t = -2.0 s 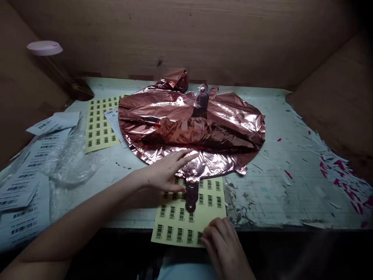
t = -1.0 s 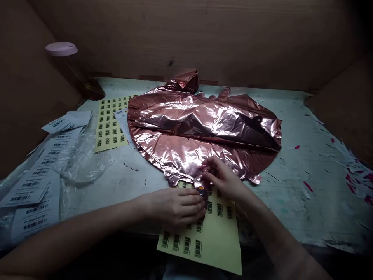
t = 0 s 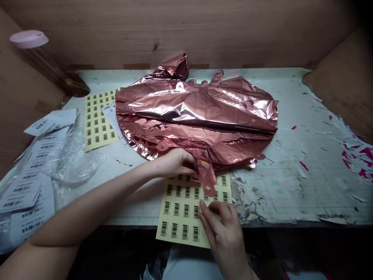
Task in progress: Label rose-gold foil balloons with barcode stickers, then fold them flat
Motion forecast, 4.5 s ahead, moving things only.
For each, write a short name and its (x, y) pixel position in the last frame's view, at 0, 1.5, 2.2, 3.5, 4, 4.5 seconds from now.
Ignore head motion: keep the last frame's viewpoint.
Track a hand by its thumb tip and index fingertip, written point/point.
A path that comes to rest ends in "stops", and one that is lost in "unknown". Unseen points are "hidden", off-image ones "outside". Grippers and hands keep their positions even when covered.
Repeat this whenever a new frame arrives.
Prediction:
rose-gold foil balloon: (199, 146) (198, 140) (201, 135) (202, 126) (195, 106) (199, 103)
rose-gold foil balloon: hidden hidden hidden (201, 160) (201, 160) (203, 142)
left hand: (198, 177)/(203, 176) (201, 174)/(203, 165) (203, 168)/(202, 158) (205, 114)/(200, 106) (197, 87)/(196, 82) (198, 160)/(197, 163)
right hand: (204, 212)/(196, 200) (211, 238)/(207, 243) (208, 188)/(238, 165) unknown

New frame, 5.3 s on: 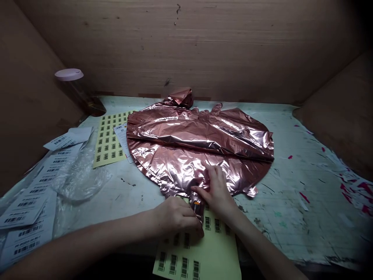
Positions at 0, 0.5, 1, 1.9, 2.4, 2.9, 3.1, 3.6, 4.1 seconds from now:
rose-gold foil balloon: (201, 171) (201, 170) (206, 171) (206, 138) (200, 135) stops
barcode sticker: (196, 270) (196, 270) (196, 270) (196, 270) (196, 270) (196, 270) (196, 270) (196, 272) (216, 271)
left hand: (201, 232)/(203, 233) (206, 218)/(199, 201) (200, 205)/(214, 187) (205, 132)/(214, 115) (197, 196)/(204, 187) (198, 191)/(205, 181) (197, 190)/(205, 181) (193, 197)/(202, 184) (193, 198)/(201, 184)
right hand: (196, 182)/(199, 164) (207, 216)/(212, 210) (217, 218)/(206, 210) (198, 258)/(194, 256) (205, 268)/(199, 265) (204, 260)/(203, 269) (205, 262)/(204, 274) (205, 258)/(206, 269) (216, 257)/(221, 261)

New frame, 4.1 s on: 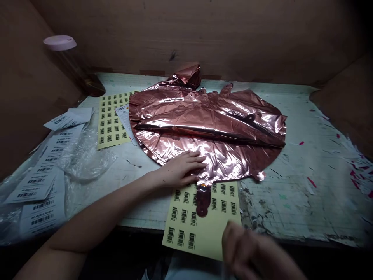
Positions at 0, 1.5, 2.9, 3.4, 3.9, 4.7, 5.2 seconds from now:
rose-gold foil balloon: (211, 159) (206, 157) (210, 116) stops
barcode sticker: (194, 219) (194, 219) (194, 219) (194, 219) (193, 218) (206, 165) (205, 167)
left hand: (199, 179)/(208, 166) (205, 184)/(211, 184) (202, 178)/(214, 163) (204, 173)/(213, 162) unknown
right hand: (225, 231)/(230, 235) (228, 198)/(224, 200) (200, 221)/(196, 209) (201, 219)/(196, 216) (201, 211)/(198, 215) (204, 164)/(209, 161) (205, 166)/(209, 165)

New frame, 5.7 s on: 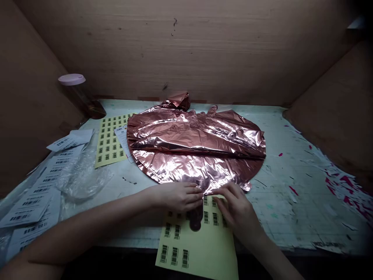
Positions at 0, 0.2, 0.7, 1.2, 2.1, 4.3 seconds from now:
rose-gold foil balloon: (198, 172) (198, 172) (203, 168) (201, 150) (202, 134) (195, 138)
left hand: (194, 203)/(204, 202) (194, 203)/(201, 202) (197, 185)/(204, 182) (200, 204)/(205, 198) (198, 216)/(206, 201) (190, 206)/(199, 196)
right hand: (217, 196)/(213, 194) (210, 205)/(200, 201) (197, 191)/(208, 192) (198, 143)/(206, 145) (202, 124)/(203, 124) (197, 257)/(193, 252)

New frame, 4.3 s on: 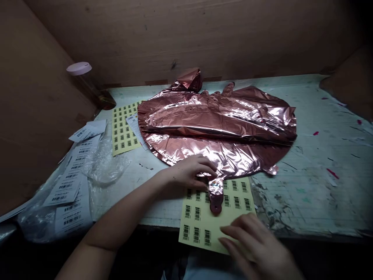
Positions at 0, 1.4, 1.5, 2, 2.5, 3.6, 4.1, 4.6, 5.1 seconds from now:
rose-gold foil balloon: (220, 157) (220, 157) (220, 157) (220, 157) (220, 157) (220, 157) (216, 150) (213, 116) (210, 115)
barcode sticker: (207, 237) (207, 237) (207, 237) (207, 237) (233, 233) hidden hidden hidden hidden
left hand: (210, 189)/(218, 180) (208, 184)/(219, 179) (208, 185)/(219, 179) (208, 184)/(219, 179) (211, 184)/(219, 171) (210, 186)/(220, 170) (220, 178)/(219, 170) (223, 205)/(225, 188) (208, 179)/(221, 181)
right hand: (222, 237)/(217, 232) (215, 234)/(212, 230) (215, 235)/(212, 232) (214, 227)/(214, 235) (231, 239)/(229, 246) (227, 190)/(213, 184) (224, 168)/(232, 168) (216, 94)/(219, 98) (206, 220)/(201, 216)

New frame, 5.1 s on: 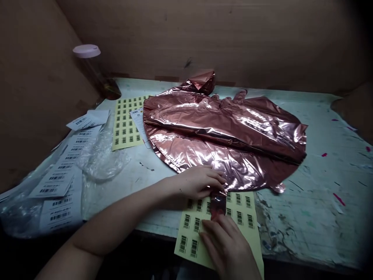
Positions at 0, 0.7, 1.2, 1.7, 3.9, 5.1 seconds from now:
rose-gold foil balloon: (224, 165) (224, 165) (224, 165) (224, 165) hidden (225, 121)
barcode sticker: (197, 225) (197, 224) (229, 194) (226, 172) hidden hidden
barcode sticker: (187, 222) (187, 222) (187, 222) (187, 222) (187, 222) (218, 183)
left hand: (213, 189)/(226, 193) (211, 189)/(228, 193) (214, 187)/(219, 185) (225, 215)/(228, 215) unknown
right hand: (207, 234)/(201, 229) (205, 217)/(202, 221) (240, 194)/(237, 202) (229, 170)/(232, 166) (215, 228)/(208, 218) unknown

